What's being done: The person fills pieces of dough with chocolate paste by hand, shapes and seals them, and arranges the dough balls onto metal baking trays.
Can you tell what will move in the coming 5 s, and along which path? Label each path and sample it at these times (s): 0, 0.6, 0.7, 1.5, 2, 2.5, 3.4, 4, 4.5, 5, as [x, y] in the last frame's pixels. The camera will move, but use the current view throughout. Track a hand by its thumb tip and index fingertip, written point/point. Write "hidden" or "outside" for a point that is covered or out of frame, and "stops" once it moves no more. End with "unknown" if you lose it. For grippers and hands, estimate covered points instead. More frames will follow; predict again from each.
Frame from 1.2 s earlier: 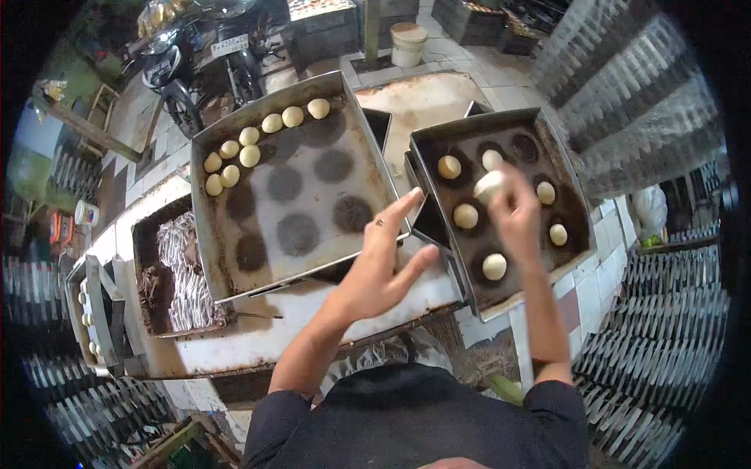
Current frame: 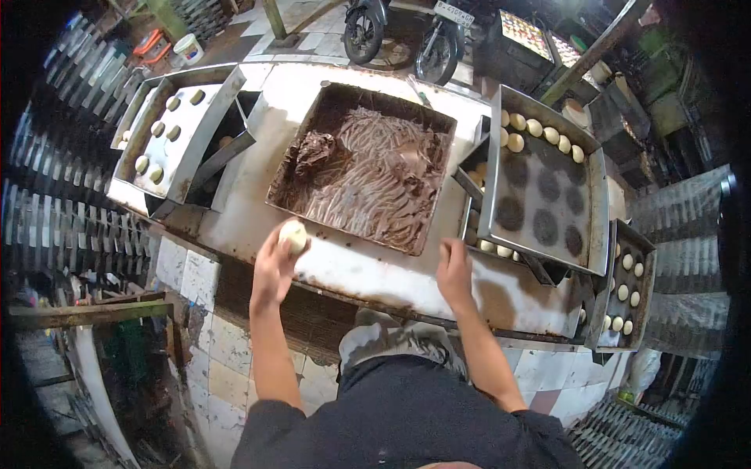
pale dough ball: [293, 237] [354, 240] [379, 231] [456, 300] [557, 359] [529, 344] [567, 272] [578, 240] stops
pale dough ball: [515, 142] [515, 142] [515, 142] [515, 142] [515, 142] [515, 142] [515, 142] [515, 135] [417, 210] [326, 239]
small metal spoon: hidden [417, 196] [409, 222] [439, 254] [439, 254] [439, 254] [439, 254] [439, 254] [439, 254] [431, 164]
left hand: [290, 235]/[297, 219] [353, 237]/[358, 223] [379, 226]/[383, 220] [464, 323]/[463, 292] [562, 354]/[560, 338] [538, 358]/[545, 338] [561, 309]/[560, 303] [524, 149]/[517, 133] [405, 199]/[415, 192] [326, 238]/[327, 221]
right hand: [443, 246]/[444, 235] [427, 199]/[424, 195] [411, 211]/[410, 206] [476, 312]/[472, 285] [566, 361]/[568, 352] [537, 351]/[540, 343] [563, 309]/[552, 290] [583, 273]/[586, 268] [453, 266]/[455, 250] [435, 176]/[436, 173]

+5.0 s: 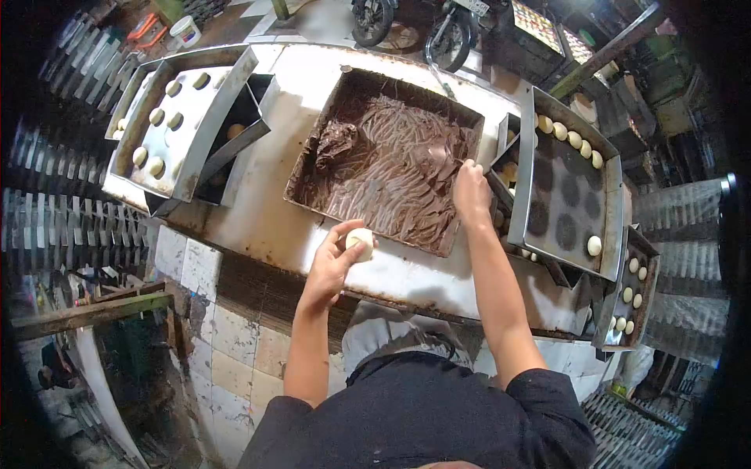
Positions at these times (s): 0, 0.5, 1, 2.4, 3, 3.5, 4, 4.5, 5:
pale dough ball: [359, 244] [420, 220] [457, 262] [458, 330] [530, 271] [568, 231] stops
pale dough ball: [532, 140] [532, 140] [532, 140] [532, 140] [532, 140] [494, 164] [428, 206] [349, 240] [420, 216]
small metal spoon: [460, 162] [430, 209] hidden [466, 254] [466, 254] [466, 254] [466, 254] [460, 161] [433, 211]
left hand: [361, 244]/[360, 224] [423, 211]/[428, 213] [468, 283]/[465, 257] [458, 338]/[463, 334] [573, 295]/[578, 281] [538, 150]/[530, 126] [429, 201]/[434, 189] [350, 239]/[354, 224] [424, 214]/[426, 213]
right hand: [468, 177]/[468, 173] [431, 217]/[432, 217] [483, 277]/[482, 258] [464, 341]/[462, 331] [565, 301]/[555, 286] [578, 282]/[580, 278] [471, 262]/[480, 244] [467, 175]/[467, 171] [437, 213]/[437, 212]

